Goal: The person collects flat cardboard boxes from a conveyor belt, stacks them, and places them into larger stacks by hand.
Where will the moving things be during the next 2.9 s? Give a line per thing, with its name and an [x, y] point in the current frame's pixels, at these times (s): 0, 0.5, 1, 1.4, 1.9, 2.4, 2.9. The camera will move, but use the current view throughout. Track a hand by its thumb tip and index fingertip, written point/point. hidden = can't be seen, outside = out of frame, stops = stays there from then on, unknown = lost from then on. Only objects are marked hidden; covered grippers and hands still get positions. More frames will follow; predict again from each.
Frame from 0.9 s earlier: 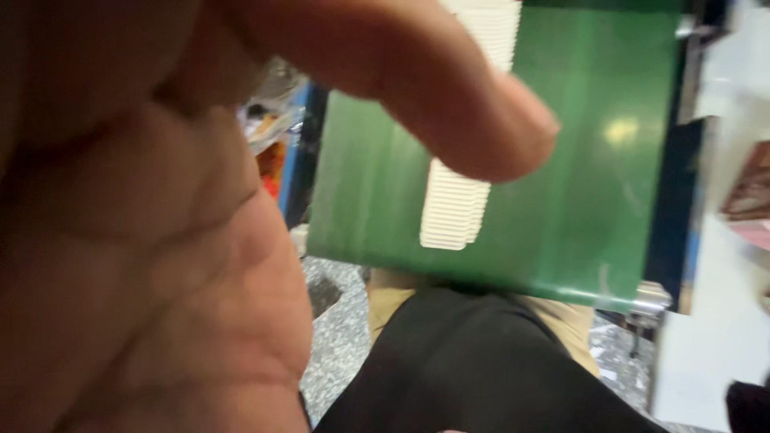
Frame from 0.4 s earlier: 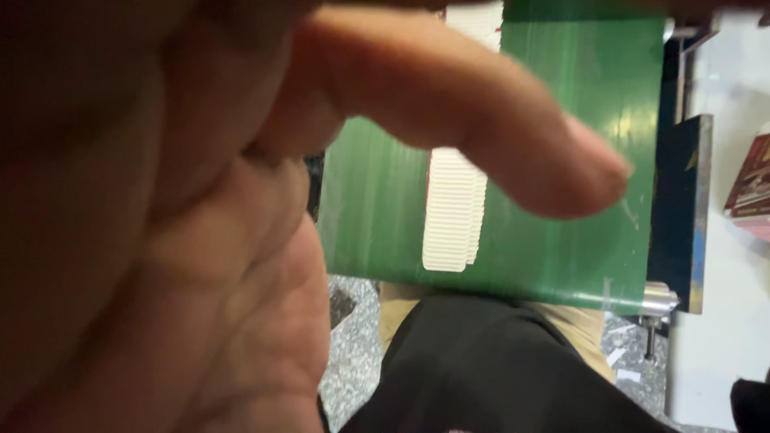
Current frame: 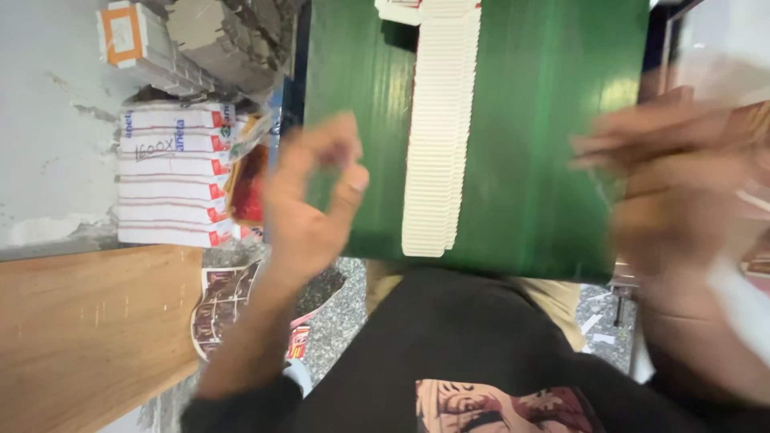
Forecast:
bunch of flat maroon and white cardboard boxes: [440, 132] [443, 134] [429, 146] [432, 135] [426, 165] [553, 53] [584, 30]
left hand: [363, 183]/[352, 144] [437, 240]/[410, 197] [429, 233]/[395, 187] [430, 161]/[397, 135] [423, 188]/[405, 135] [506, 126]/[550, 27] [627, 0]/outside
right hand: [594, 162]/[579, 116] [469, 200]/[473, 175] [456, 238]/[448, 209] [437, 93]/[445, 42] [443, 160]/[447, 119] [564, 114]/[626, 33] [603, 52]/[629, 12]

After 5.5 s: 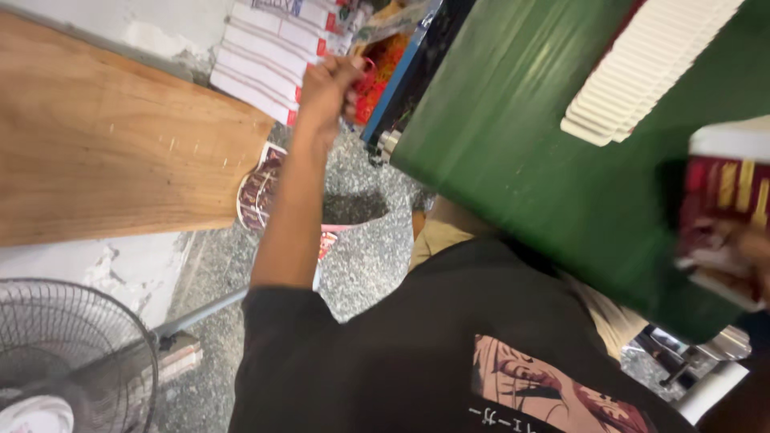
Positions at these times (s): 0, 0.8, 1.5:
bunch of flat maroon and white cardboard boxes: [728, 207] [682, 296] [762, 269]
red rubber band: [366, 66] outside hidden
left hand: [362, 65]/[364, 72] [735, 221]/outside [656, 334]/[692, 316]
right hand: [717, 312]/[761, 254] [660, 356]/[739, 273] outside/[764, 263]

